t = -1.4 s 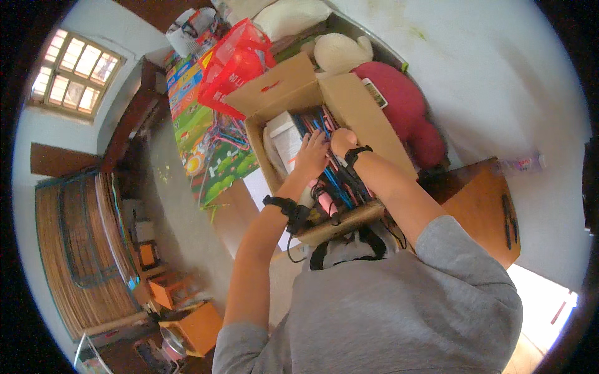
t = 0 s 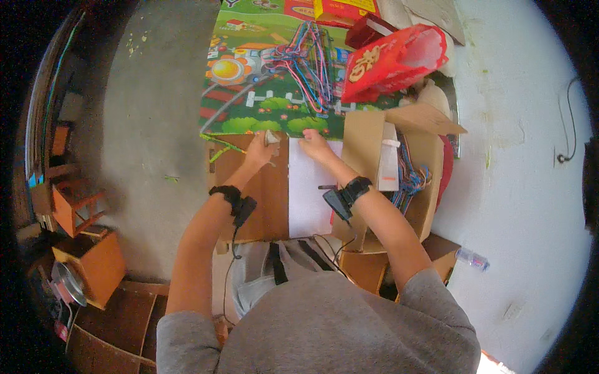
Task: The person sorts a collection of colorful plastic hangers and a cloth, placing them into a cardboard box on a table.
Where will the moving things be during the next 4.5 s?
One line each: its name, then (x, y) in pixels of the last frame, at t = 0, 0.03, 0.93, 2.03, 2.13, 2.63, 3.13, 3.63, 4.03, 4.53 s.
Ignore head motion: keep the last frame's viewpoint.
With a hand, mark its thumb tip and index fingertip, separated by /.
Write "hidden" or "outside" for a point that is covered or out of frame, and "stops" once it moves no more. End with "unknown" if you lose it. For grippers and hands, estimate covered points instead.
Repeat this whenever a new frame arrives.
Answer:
crumpled gray cloth: (272, 139) (269, 137) (252, 135) (272, 189) (273, 186) (274, 182) (237, 179) (231, 207) (247, 207) (197, 217)
bunch of pink and blue hangers: (304, 65) (304, 65) (298, 73) (257, 162) (258, 161) stops
light green hanger: hidden hidden hidden (229, 181) (230, 178) (246, 173) (243, 186) (232, 207) (243, 210) (196, 212)
left hand: (274, 145)/(268, 133) (271, 142)/(265, 131) (251, 136)/(243, 126) (272, 181)/(273, 175) (275, 178)/(273, 171) (272, 170)/(271, 168) (221, 168)/(236, 164) (216, 195)/(230, 192) (226, 196)/(239, 194) (199, 213)/(203, 218)
right hand: (297, 141)/(305, 131) (297, 138)/(305, 128) (293, 102)/(304, 94) (280, 182)/(277, 185) (279, 179)/(278, 178) (286, 179)/(288, 179) (280, 205)/(276, 204) (277, 224)/(275, 222) (274, 190)/(274, 187) (262, 193)/(263, 176)

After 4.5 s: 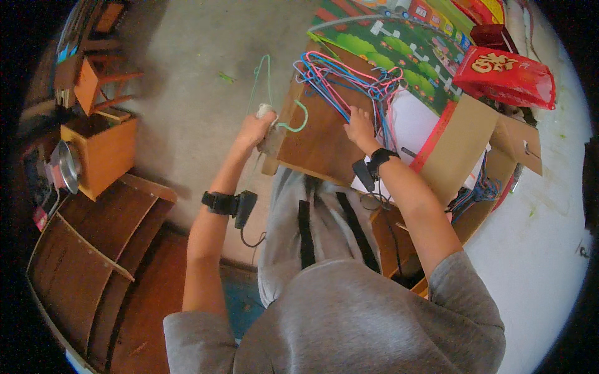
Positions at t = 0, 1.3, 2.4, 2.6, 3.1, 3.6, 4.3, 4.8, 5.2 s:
crumpled gray cloth: (267, 117) (497, 220) (473, 195) (471, 193) (480, 206) (456, 221) (381, 184) (386, 175) (381, 138)
light green hanger: (268, 110) (492, 225) hidden hidden hidden hidden hidden hidden hidden
dark blue hanger: hidden hidden hidden hidden hidden hidden hidden (387, 118) (403, 140)
left hand: (273, 113)/(271, 122) (515, 210)/(511, 207) (467, 186)/(477, 175) (465, 192)/(482, 179) (482, 212)/(487, 195) (474, 198)/(466, 190) (341, 91)/(341, 86) (344, 76)/(349, 72) (355, 121)/(357, 113)
right hand: (344, 125)/(352, 108) (493, 253)/(499, 241) (483, 169)/(481, 167) (469, 168)/(470, 163) (487, 203)/(490, 192) (462, 222)/(473, 204) (380, 167)/(378, 166) (392, 161)/(391, 161) (395, 132)/(388, 127)

